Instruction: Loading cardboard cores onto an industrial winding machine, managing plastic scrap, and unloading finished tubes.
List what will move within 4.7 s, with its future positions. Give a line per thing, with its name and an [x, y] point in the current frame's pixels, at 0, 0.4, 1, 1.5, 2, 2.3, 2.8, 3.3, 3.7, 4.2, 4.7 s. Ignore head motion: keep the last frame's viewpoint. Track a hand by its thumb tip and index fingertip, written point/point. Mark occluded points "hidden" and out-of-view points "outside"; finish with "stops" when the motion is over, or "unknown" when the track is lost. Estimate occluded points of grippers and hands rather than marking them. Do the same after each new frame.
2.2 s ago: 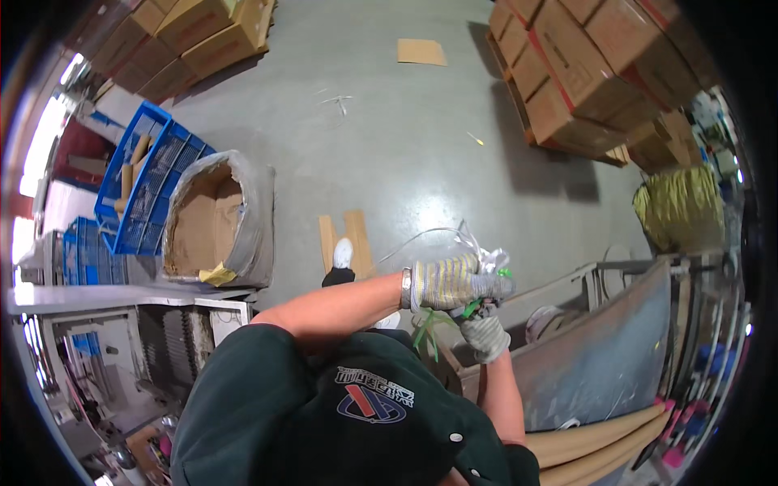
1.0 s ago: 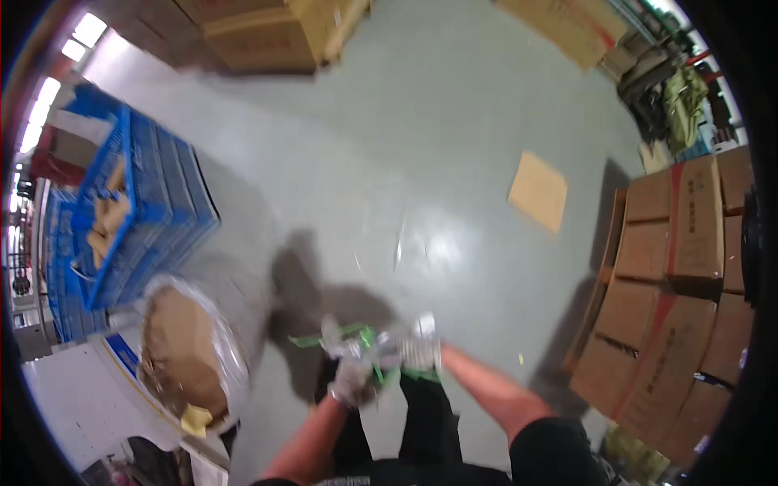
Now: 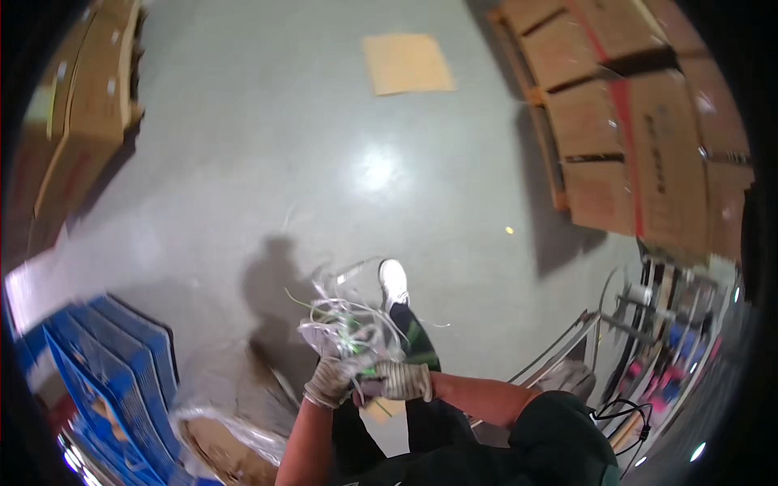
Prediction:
bundle of green and clear plastic scrap strips: [349, 334] [575, 346] [675, 331] [703, 323] [706, 276] [714, 265] [711, 245] [724, 238] hidden hidden hidden
left hand: [369, 357]/[362, 327] [571, 333]/[560, 327] [677, 326]/[678, 323] [698, 322]/[695, 321] [702, 280]/[701, 276] [719, 267]/[717, 265] [712, 244]/[713, 243] [724, 232]/[724, 231] [705, 244]/[702, 243] [670, 286]/[666, 284] [629, 385]/[625, 384]
right hand: [361, 392]/[354, 395] [607, 371]/[596, 337] [684, 340]/[674, 316] [709, 333]/[706, 334] [712, 278]/[710, 271] [709, 264]/[708, 261] [710, 244]/[707, 240] [691, 258]/[687, 258] [685, 274]/[680, 274] [653, 317]/[648, 316] [624, 346]/[617, 341]

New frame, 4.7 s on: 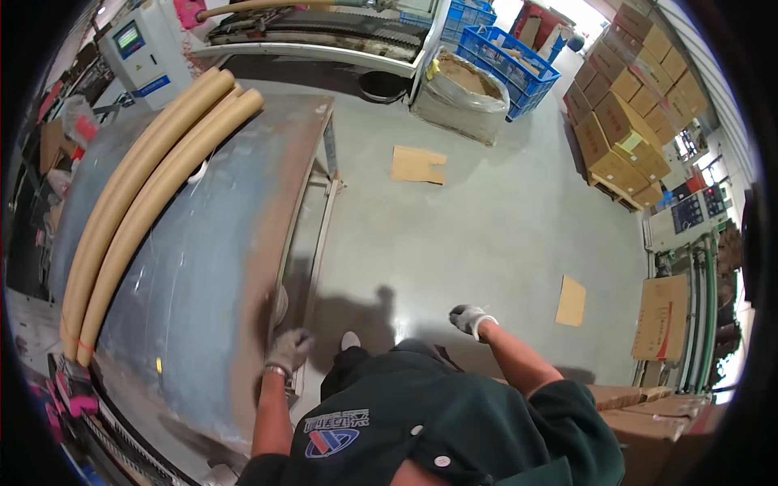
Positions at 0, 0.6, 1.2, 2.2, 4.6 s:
cut cardboard tube: [258, 5] [258, 5] hidden [266, 1] [293, 1]
left hand: [312, 342]/[309, 339] [331, 144]/[313, 120] [324, 143]/[310, 127] [262, 67]/[250, 66] outside
right hand: [451, 320]/[451, 318] [480, 204]/[479, 208] [455, 124]/[456, 129] outside outside

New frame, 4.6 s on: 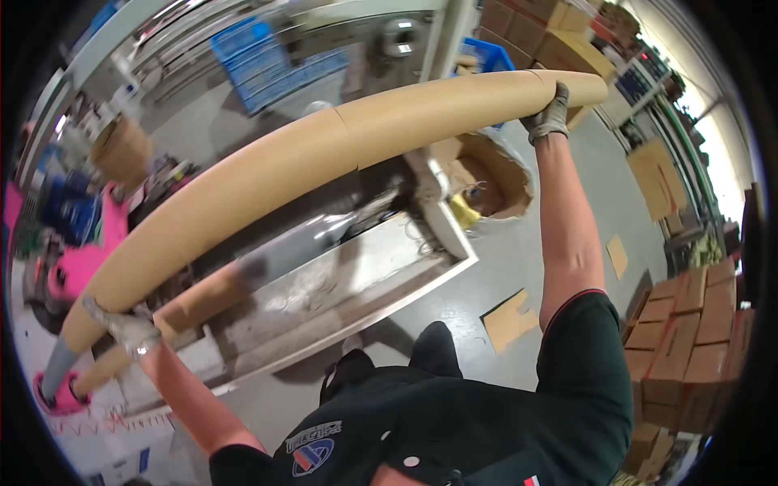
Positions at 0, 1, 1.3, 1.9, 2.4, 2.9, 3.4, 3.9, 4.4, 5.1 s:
cut cardboard tube: [310, 148] [486, 176] [458, 169] [458, 169] [458, 169] [458, 169] [458, 169] [458, 169] [458, 169] hidden
cut cardboard tube: [182, 313] [182, 313] [182, 313] [139, 330] [138, 340] [162, 338] [237, 276] [328, 232] [492, 155] [478, 157]
left hand: [91, 299]/[97, 287] [504, 177]/[481, 164] [417, 325]/[393, 324] [196, 443]/[191, 441] [111, 390]/[114, 387] [92, 363]/[101, 358] [127, 329]/[141, 322] [184, 297]/[197, 287] [348, 211]/[342, 214] [490, 186]/[474, 181]
right hand: [563, 84]/[539, 76] [520, 199]/[518, 198] [470, 265]/[466, 265] [242, 253]/[241, 265] [242, 276]/[239, 282] [252, 274]/[266, 275] [408, 189]/[392, 188] [498, 147]/[474, 152] [582, 134]/[566, 134] [508, 189]/[508, 183]

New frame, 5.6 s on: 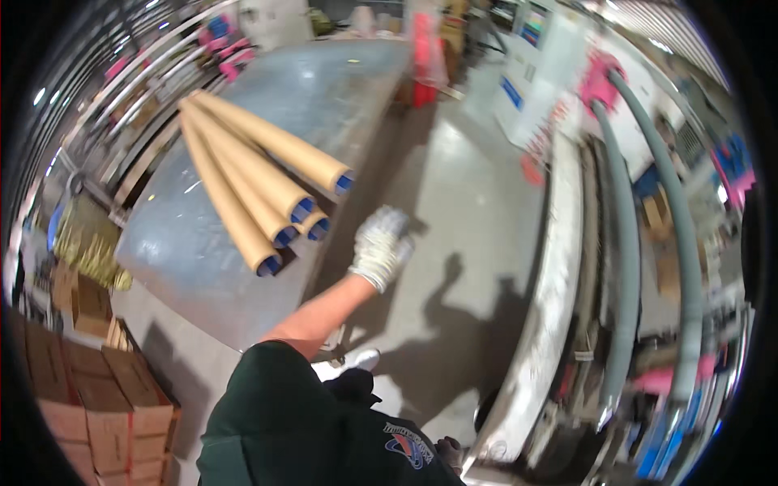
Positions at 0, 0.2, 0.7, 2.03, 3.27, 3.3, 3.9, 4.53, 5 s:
long brown cardboard core: [246, 160] [246, 160] [222, 158] outside [599, 113] stops
long brown cardboard core: [274, 137] [274, 137] [274, 137] [274, 137] [274, 137] [274, 137] [287, 97] [284, 175] [416, 317]
left hand: [414, 248]/[408, 223] [268, 187]/[242, 182] [276, 229]/[250, 227] outside [289, 189]/[260, 180] [291, 188]/[262, 180] [298, 193]/[272, 182] [268, 180]/[265, 180] [364, 174]/[390, 185]
right hand: [447, 442]/[449, 440] [430, 337]/[434, 330] [318, 254]/[334, 222] unknown

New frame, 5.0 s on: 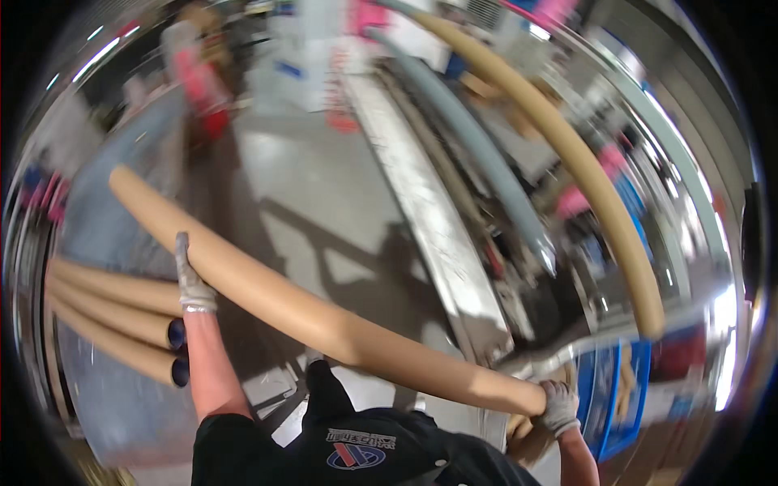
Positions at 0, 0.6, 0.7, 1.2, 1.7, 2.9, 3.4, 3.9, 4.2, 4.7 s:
long brown cardboard core: [565, 143] [565, 143] [565, 143] [565, 143] [536, 156] [471, 75] [501, 121] stops
long brown cardboard core: [310, 322] [549, 415] [560, 413] [574, 356] [505, 189] [417, 81] [453, 150] stops
left hand: [185, 235]/[214, 229] [564, 364]/[559, 362] [569, 361]/[562, 359] [584, 260]/[572, 251] [576, 133]/[546, 136] [470, 41]/[469, 46] [497, 6]/outside outside outside [547, 8]/[552, 6]
right hand: [527, 416]/[538, 388] outside outside [584, 465]/[599, 452] [543, 300]/[562, 266] [443, 117]/[457, 101] [429, 138]/[436, 133] [396, 270]/[401, 282] [376, 275]/[376, 285] [408, 272]/[406, 279]

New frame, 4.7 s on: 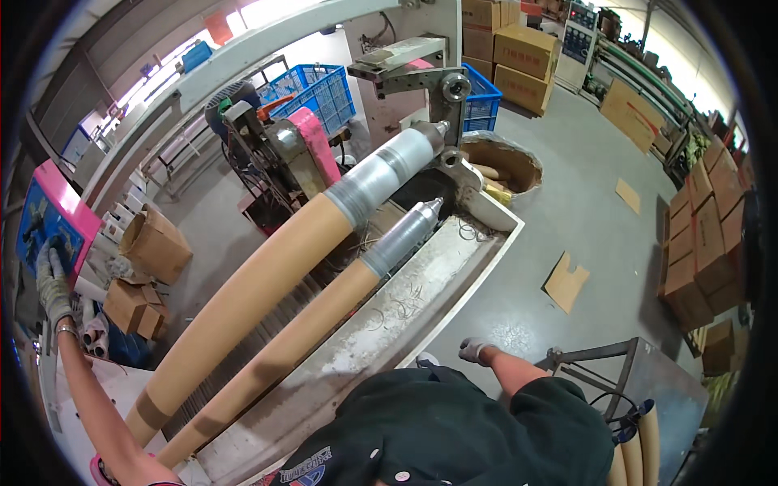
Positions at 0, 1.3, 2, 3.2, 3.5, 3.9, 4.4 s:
left hand: [52, 252]/[48, 242] [53, 277]/[45, 260] [137, 298]/[127, 286] unknown
right hand: [462, 354]/[463, 351] [464, 339]/[466, 338] [461, 335]/[463, 334] [463, 319]/[467, 323] [471, 327]/[474, 330] [489, 339]/[492, 342] [468, 319]/[469, 323]

